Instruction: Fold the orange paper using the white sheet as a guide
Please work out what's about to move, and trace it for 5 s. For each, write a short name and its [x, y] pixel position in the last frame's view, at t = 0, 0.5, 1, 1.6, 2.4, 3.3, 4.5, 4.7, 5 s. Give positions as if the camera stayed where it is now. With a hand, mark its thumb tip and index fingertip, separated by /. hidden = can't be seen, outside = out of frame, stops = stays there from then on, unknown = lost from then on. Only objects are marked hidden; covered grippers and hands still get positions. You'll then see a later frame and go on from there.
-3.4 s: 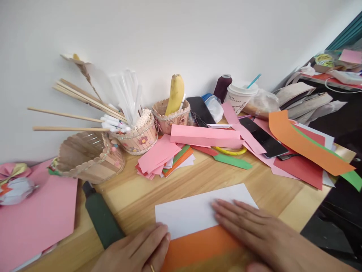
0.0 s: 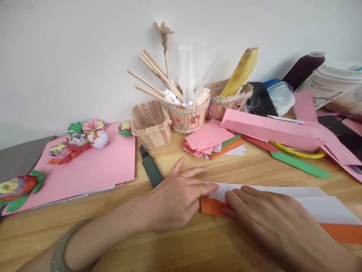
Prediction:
white paper strip: [277, 199] [287, 199] [282, 199] [252, 194] [250, 197] [244, 195] [256, 197] [251, 193] [264, 201]
orange paper strip: [229, 209] [222, 208] [320, 225] [260, 212] [274, 215] [258, 214] [264, 217] [260, 215] [271, 224]
left hand: [199, 194]/[218, 190] [214, 213]/[217, 186] [218, 219]/[212, 223] [223, 225]/[228, 215] [211, 207]/[255, 212] [194, 216]/[219, 209] [182, 212]/[211, 214] [184, 215]/[210, 213] [184, 218]/[212, 214]
right hand: [247, 198]/[234, 211] [247, 201]/[229, 207] [241, 202]/[231, 207] [304, 206]/[314, 219] [353, 221]/[337, 220] outside/[331, 236] [344, 233]/[311, 209] [305, 202]/[290, 192] [313, 197]/[305, 205]

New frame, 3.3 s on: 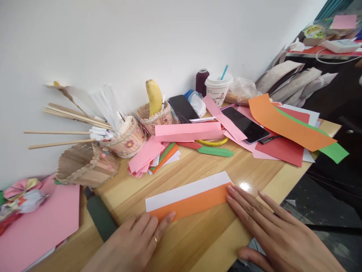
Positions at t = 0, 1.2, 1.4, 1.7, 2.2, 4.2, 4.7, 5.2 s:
white paper strip: [189, 190] [186, 191] [188, 188] [191, 193] [235, 108] [174, 140] stops
orange paper strip: [193, 204] [189, 207] [190, 205] [196, 210] [190, 202] [195, 229] [190, 212] [186, 196]
curved orange paper strip: [287, 126] [287, 126] [287, 126] [287, 126] [287, 126] hidden [181, 209] [168, 230]
left hand: [147, 232]/[168, 215] [126, 237]/[152, 225] [129, 239]/[152, 224] [129, 242]/[152, 224] [127, 246]/[151, 227] [144, 265]/[163, 239] unknown
right hand: [234, 247]/[228, 199] [230, 194]/[220, 183] [217, 180]/[212, 175] [212, 176]/[217, 182] [272, 122]/[263, 121] unknown

